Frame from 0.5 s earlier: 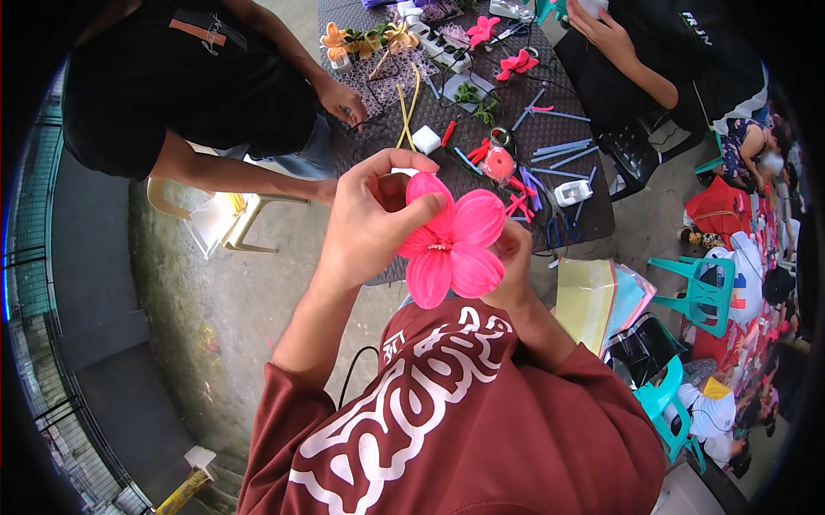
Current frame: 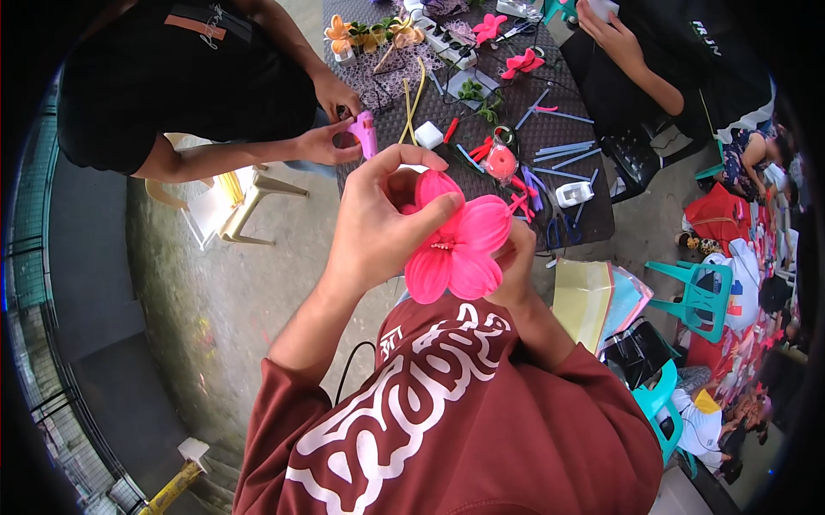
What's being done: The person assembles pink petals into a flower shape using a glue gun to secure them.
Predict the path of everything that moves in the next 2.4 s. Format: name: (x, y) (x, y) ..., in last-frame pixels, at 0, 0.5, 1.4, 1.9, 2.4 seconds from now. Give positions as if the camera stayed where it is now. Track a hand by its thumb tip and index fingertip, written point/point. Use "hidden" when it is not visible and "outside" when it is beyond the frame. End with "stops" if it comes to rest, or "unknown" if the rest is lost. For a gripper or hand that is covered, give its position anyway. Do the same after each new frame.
large pink five-petal flower: (449, 245) (450, 239) (461, 219) (454, 203) (454, 211)
left hand: (453, 199)/(440, 170) (438, 193)/(434, 164) (420, 198)/(419, 175) (440, 223)/(432, 192) (436, 249)/(407, 189)
right hand: (448, 265)/(465, 228) (449, 262)/(461, 218) (455, 235)/(464, 209) (450, 227)/(456, 205) (451, 233)/(461, 199)

